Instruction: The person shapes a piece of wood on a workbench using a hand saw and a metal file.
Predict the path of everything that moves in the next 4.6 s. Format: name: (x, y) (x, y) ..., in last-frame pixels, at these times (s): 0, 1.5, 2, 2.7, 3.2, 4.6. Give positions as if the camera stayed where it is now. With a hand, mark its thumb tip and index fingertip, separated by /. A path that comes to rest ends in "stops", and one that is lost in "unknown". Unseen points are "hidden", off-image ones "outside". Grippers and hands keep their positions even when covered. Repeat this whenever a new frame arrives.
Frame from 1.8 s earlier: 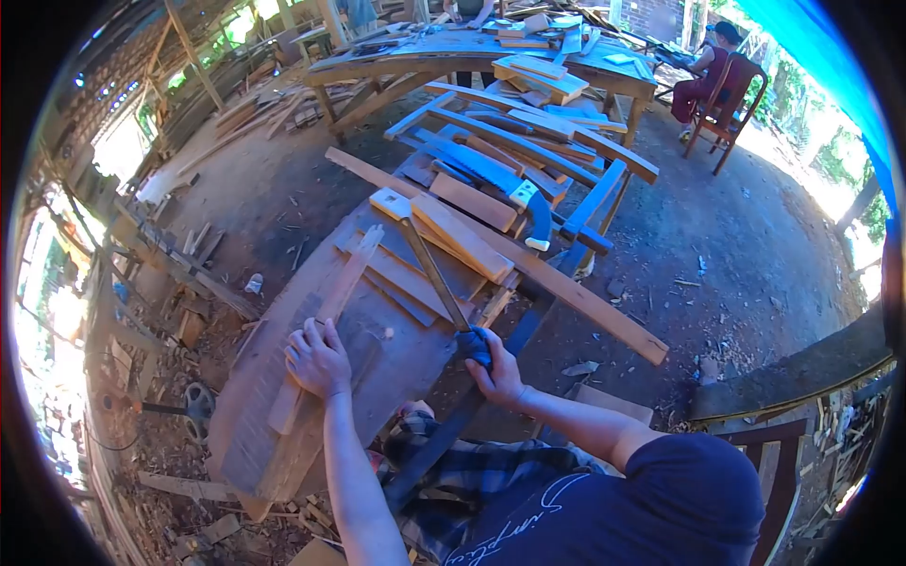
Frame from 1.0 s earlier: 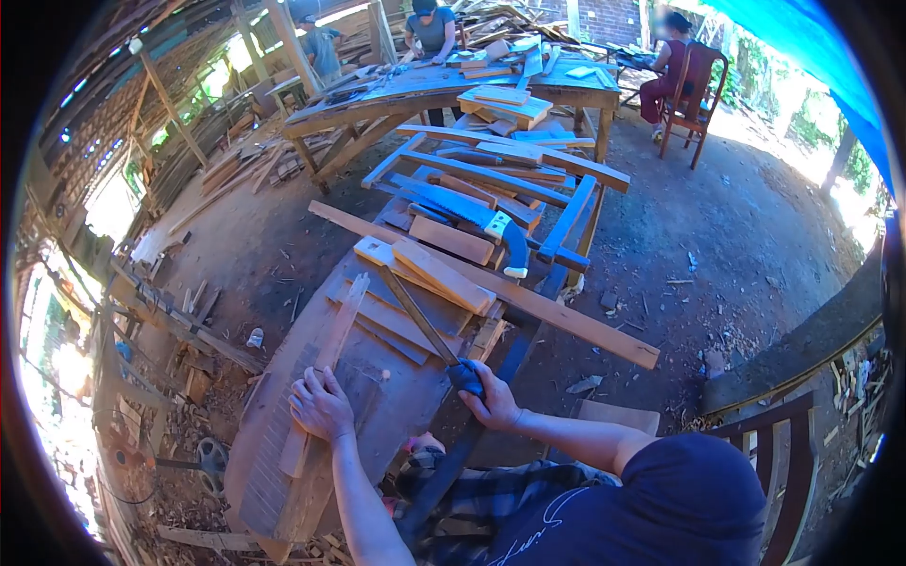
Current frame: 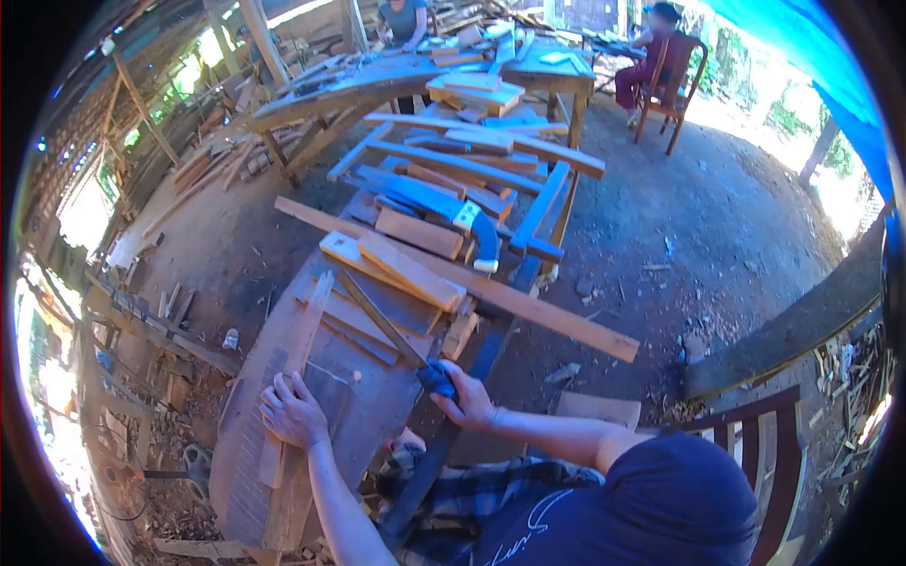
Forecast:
narrow hand saw with blue-black handle: (399, 342) (396, 337) (398, 339) (398, 336) (396, 341) (360, 364)
right hand: (432, 399)/(435, 363) (431, 394)/(436, 360) (430, 394)/(435, 361) (433, 394)/(436, 361) (432, 395)/(435, 360) (399, 408)/(397, 386)

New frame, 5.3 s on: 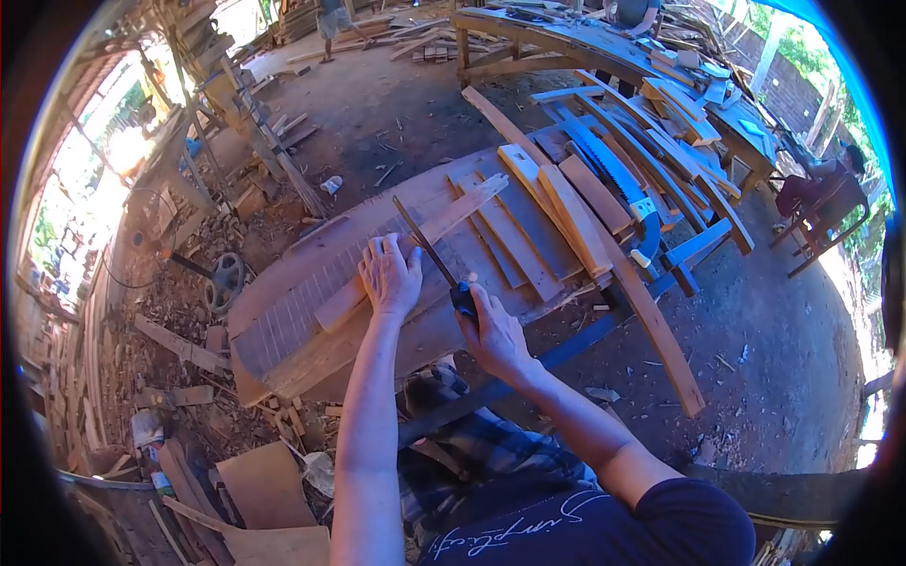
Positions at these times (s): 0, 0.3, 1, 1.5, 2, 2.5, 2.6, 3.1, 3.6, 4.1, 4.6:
narrow hand saw with blue-black handle: (436, 260) (450, 267) (430, 249) (432, 249) (429, 250) (431, 253) (420, 240) (410, 227) (416, 235) (429, 248) (429, 247)
right hand: (461, 316)/(473, 284) (471, 317)/(475, 290) (453, 297)/(457, 271) (466, 294)/(459, 272) (457, 292)/(455, 278) (454, 299)/(454, 277) (450, 280)/(447, 259) (443, 273)/(442, 254) (449, 274)/(447, 256) (456, 288)/(452, 269) (457, 288)/(454, 270)

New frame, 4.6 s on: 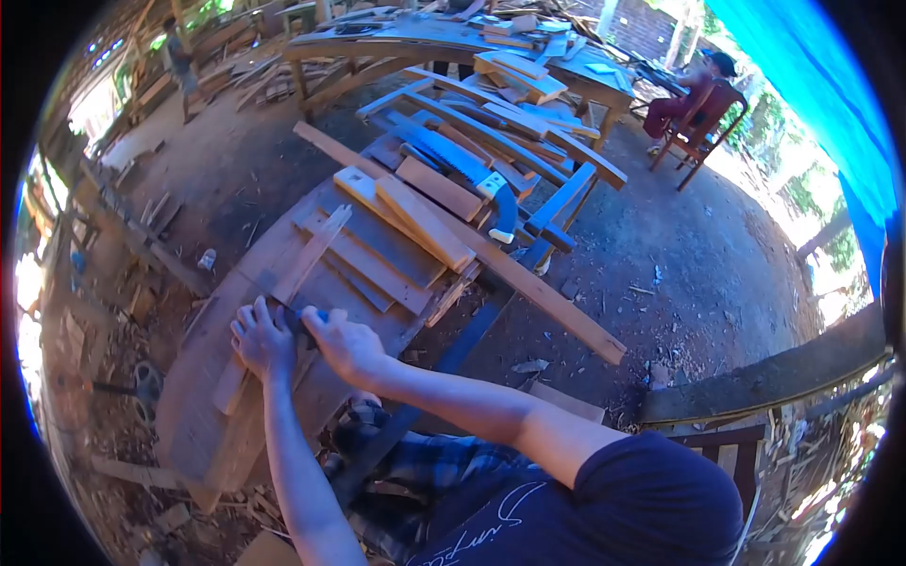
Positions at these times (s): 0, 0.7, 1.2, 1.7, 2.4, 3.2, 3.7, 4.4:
right hand: (324, 335)/(316, 319) (322, 333)/(313, 312) (311, 332)/(303, 313) (307, 324)/(304, 307) (332, 341)/(324, 323) (334, 344)/(325, 326) (333, 342)/(324, 323) (324, 334)/(313, 316)

